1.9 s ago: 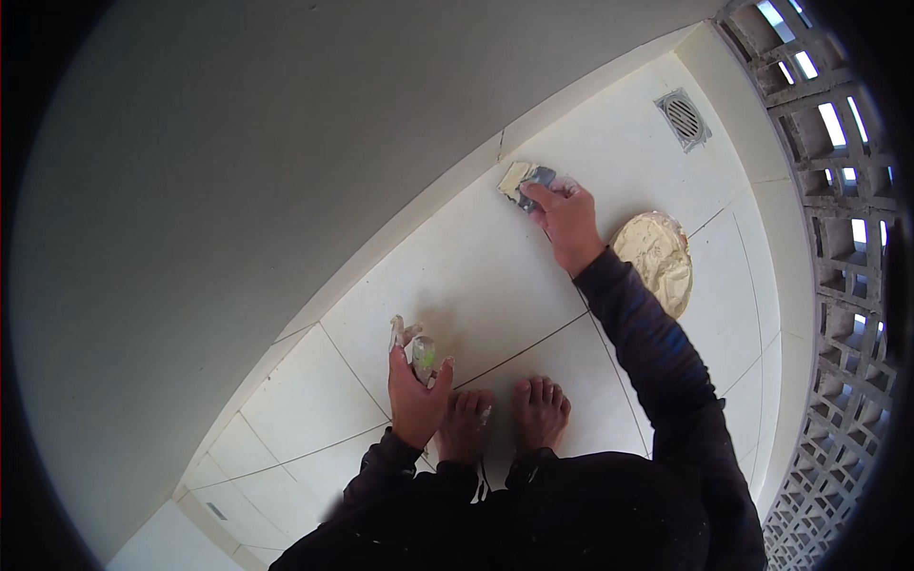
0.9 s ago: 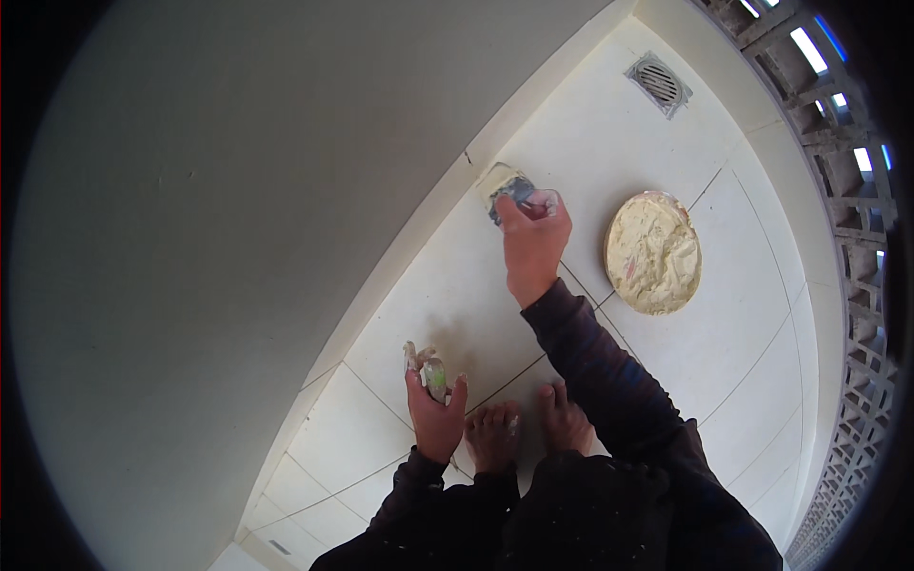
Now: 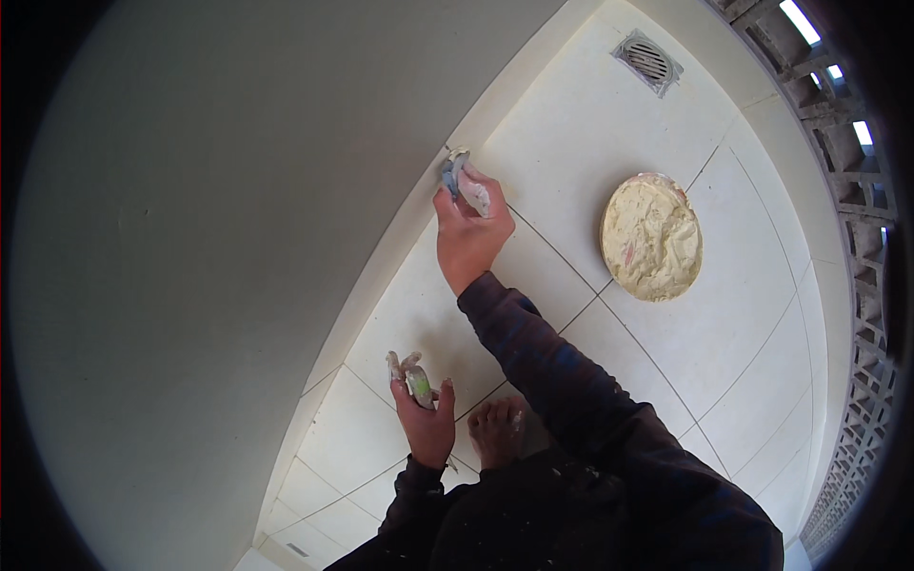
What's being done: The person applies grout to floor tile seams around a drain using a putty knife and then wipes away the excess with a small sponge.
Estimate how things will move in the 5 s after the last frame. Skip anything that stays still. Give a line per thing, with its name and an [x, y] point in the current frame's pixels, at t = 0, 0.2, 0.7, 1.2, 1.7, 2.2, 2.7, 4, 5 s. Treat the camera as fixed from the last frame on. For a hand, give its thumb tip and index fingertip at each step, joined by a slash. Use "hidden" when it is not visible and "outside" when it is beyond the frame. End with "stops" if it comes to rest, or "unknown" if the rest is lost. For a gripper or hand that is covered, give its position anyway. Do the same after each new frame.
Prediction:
small blue-gray grout spreader: [453, 174] [443, 183] [437, 203] [450, 180] [449, 201] [461, 216] [473, 166] [450, 202] [506, 179]
green-handled metal putty knife: [420, 388] [423, 385] [418, 388] [420, 383] [412, 385] [413, 385] [416, 389] [406, 399] [384, 435]
left hand: [444, 383]/[393, 355] [445, 380]/[395, 351] [442, 382]/[391, 355] [443, 381]/[394, 353] [441, 381]/[391, 355] [439, 379]/[388, 353] [437, 382]/[385, 357] [429, 390]/[377, 368] [393, 430]/[364, 413]
right hand: [443, 188]/[457, 174] [446, 210]/[460, 188] [443, 222]/[451, 200] [449, 207]/[459, 186] [449, 213]/[463, 198] [466, 229]/[478, 226] [461, 186]/[480, 170] [461, 215]/[465, 183] [495, 195]/[501, 179]

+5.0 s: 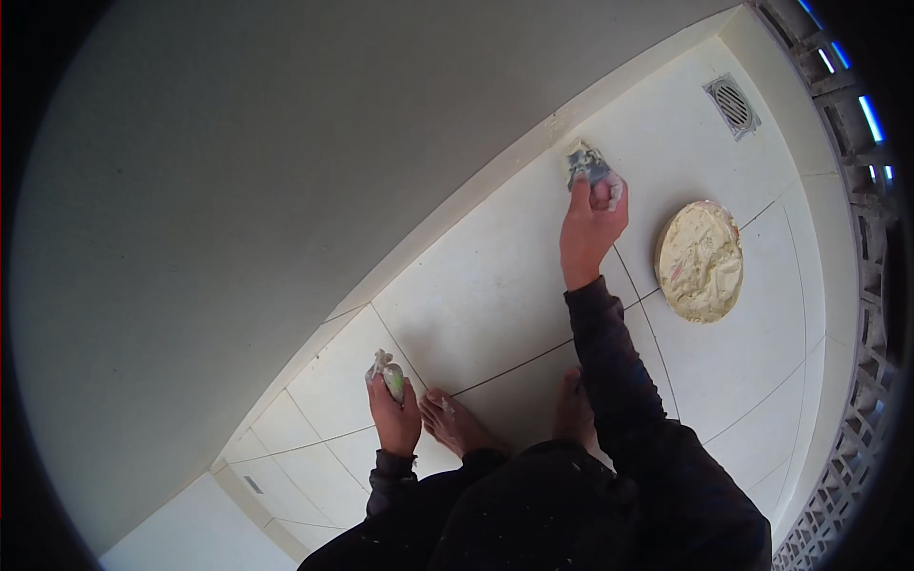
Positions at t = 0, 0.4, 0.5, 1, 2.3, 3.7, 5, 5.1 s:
small blue-gray grout spreader: [586, 166] [478, 241] [474, 252] [451, 319] [375, 299] [675, 278] [670, 243] [628, 214]
left hand: [403, 382]/[379, 357] [409, 380]/[395, 362] [405, 382]/[387, 366] [424, 365]/[404, 341] [381, 393]/[357, 375] [451, 371]/[442, 349] [605, 318]/[593, 288] [559, 321]/[546, 294]
right hand: [571, 178]/[581, 165] [486, 251]/[489, 233] [485, 263]/[484, 245] [464, 331]/[459, 309] [389, 284]/[385, 288] [672, 295]/[677, 284] [676, 241]/[672, 243] [636, 216]/[636, 223]

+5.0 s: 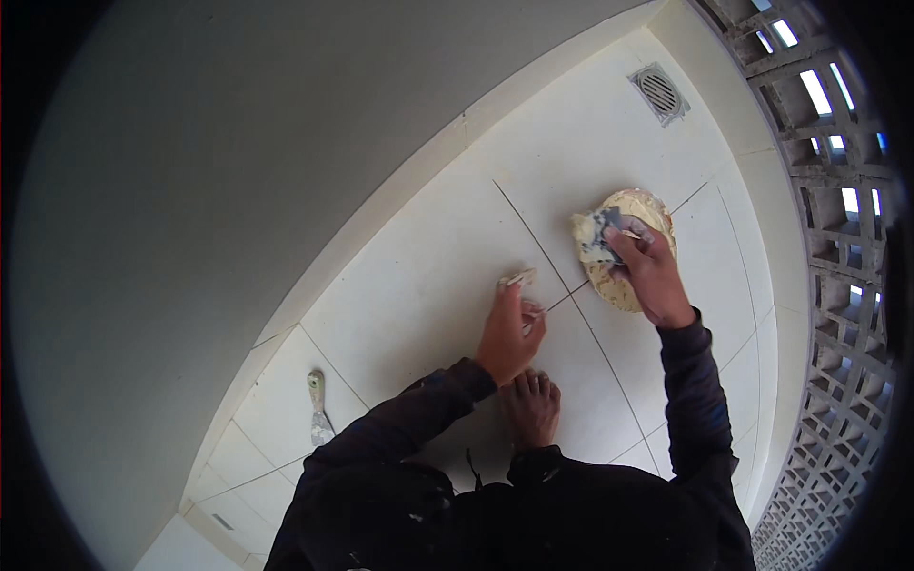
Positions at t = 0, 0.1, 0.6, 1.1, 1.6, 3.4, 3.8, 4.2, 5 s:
small blue-gray grout spreader: [598, 236] [552, 211] [482, 153] [464, 168] [504, 158] [510, 136] [396, 229] [459, 188] [399, 304]
green-handled metal putty knife: [320, 410] [320, 410] [320, 410] [320, 410] [320, 410] [320, 410] [320, 410] [320, 410] [313, 388]
left hand: [537, 317]/[522, 289] [489, 326]/[473, 299] [326, 391]/[310, 374] [319, 399]/[305, 380] [319, 400]/[308, 384] [289, 392]/[273, 371] [296, 390]/[281, 367] [293, 390]/[277, 367] [327, 391]/[303, 370]
right hand: [605, 233]/[601, 236] [560, 212]/[561, 218] [481, 162]/[494, 163] [448, 173]/[464, 185] [486, 162]/[499, 168] [494, 149]/[502, 156] [396, 242]/[399, 228] [448, 201]/[463, 194] [413, 316]/[408, 300]

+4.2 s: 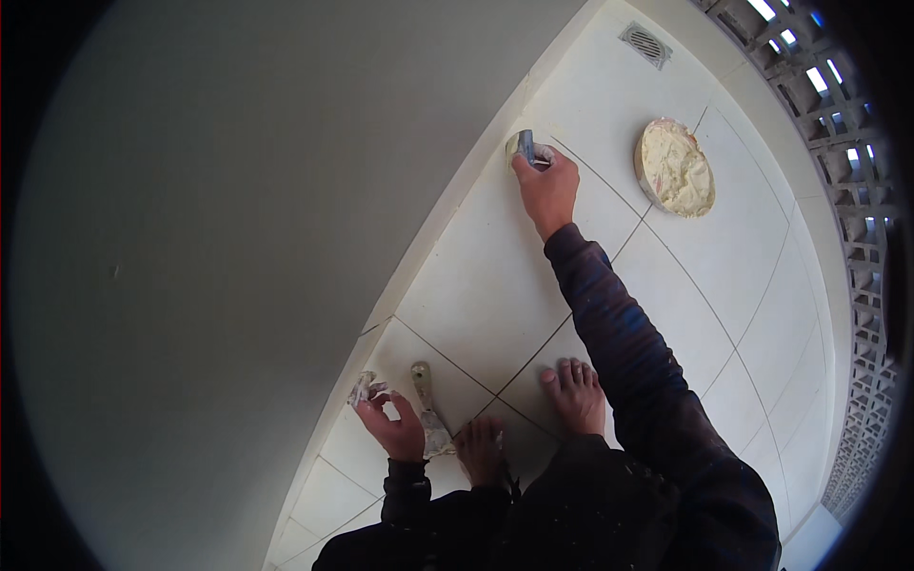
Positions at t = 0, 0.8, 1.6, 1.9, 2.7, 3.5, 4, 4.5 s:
small blue-gray grout spreader: [523, 147] [506, 252] [562, 311] [530, 359] [568, 312] [559, 323] [523, 276] [491, 177]
green-handled metal putty knife: [430, 408] [416, 386] [536, 371] [520, 345] [532, 379] [503, 365] [445, 362] [439, 383]
left hand: [392, 396]/[370, 374] [428, 390]/[398, 374] [532, 415]/[541, 392] [514, 392]/[495, 355] [516, 423]/[528, 403] [477, 381]/[467, 363] [432, 386]/[428, 372] [431, 402]/[425, 397]
right hand: [517, 159]/[526, 153] [523, 258]/[513, 248] [567, 329]/[551, 321] [549, 366]/[541, 348] [579, 326]/[580, 313] [574, 327]/[559, 319] [542, 278]/[527, 275] [482, 182]/[496, 181]

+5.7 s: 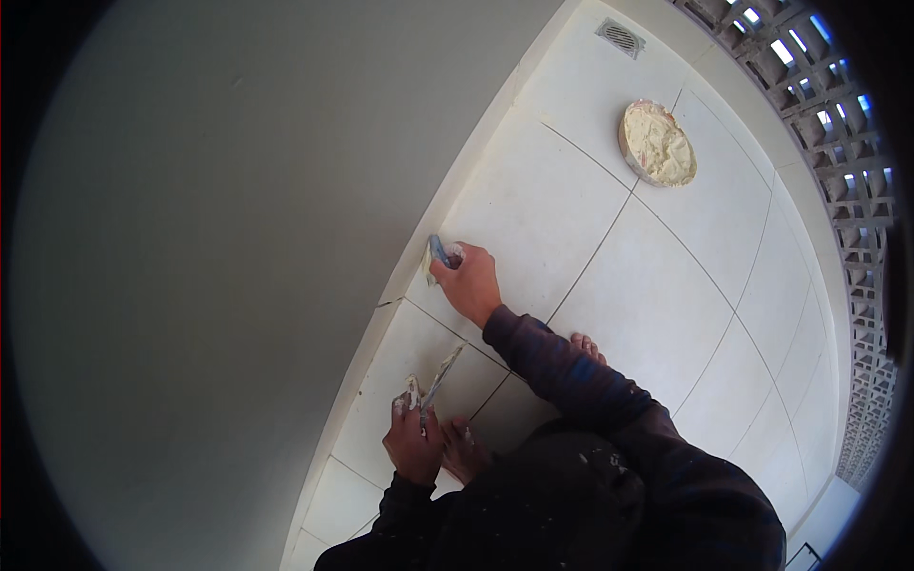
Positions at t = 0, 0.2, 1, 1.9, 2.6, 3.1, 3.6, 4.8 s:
small blue-gray grout spreader: [436, 256] [478, 199] [510, 303] [523, 337] [521, 299] [468, 199] [486, 287] [508, 334]
green-handled metal putty knife: [434, 385] [429, 386] [434, 369] [430, 325] [416, 340] [393, 398] [408, 400] [422, 370]
left hand: [429, 408]/[419, 402] [427, 412]/[417, 408] [465, 380]/[453, 371] [507, 349]/[479, 339] [469, 361]/[450, 355] [433, 408]/[410, 393] [439, 411]/[426, 403] [489, 380]/[462, 368]
right hand: [436, 263]/[445, 266] [475, 205]/[482, 207] [525, 302]/[504, 304] [539, 331]/[512, 326] [541, 304]/[524, 298] [458, 207]/[473, 213] [498, 282]/[487, 284] [528, 331]/[498, 324]

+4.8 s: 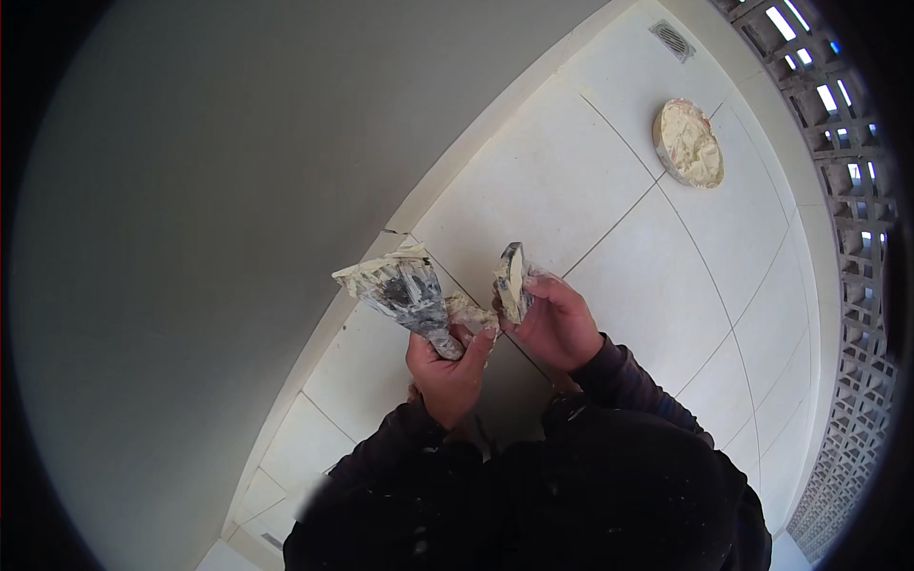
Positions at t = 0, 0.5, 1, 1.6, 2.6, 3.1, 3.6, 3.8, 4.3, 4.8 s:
small blue-gray grout spreader: [511, 283] [512, 279] [505, 287] [526, 122] [565, 269] [556, 290] [552, 298] [553, 295] [559, 294] [543, 182]
green-handled metal putty knife: [414, 307] [414, 299] [422, 291] [419, 329] [470, 257] [465, 240] [463, 240] [467, 239] [460, 252] [433, 320]
left hand: [483, 329]/[457, 312] [486, 321]/[450, 299] [469, 322]/[447, 306] [438, 360]/[433, 356] [506, 305]/[498, 294] [534, 297]/[503, 262] [526, 295]/[499, 269] [534, 298]/[506, 267] [510, 295]/[493, 273] [452, 351]/[444, 352]
right hand: [533, 283]/[502, 271] [530, 284]/[513, 263] [524, 291]/[507, 272] [517, 122]/[532, 124] [578, 266]/[552, 265] [564, 281]/[529, 282] [564, 290]/[522, 287] [559, 289]/[514, 282] [575, 293]/[534, 286] [547, 186]/[547, 185]

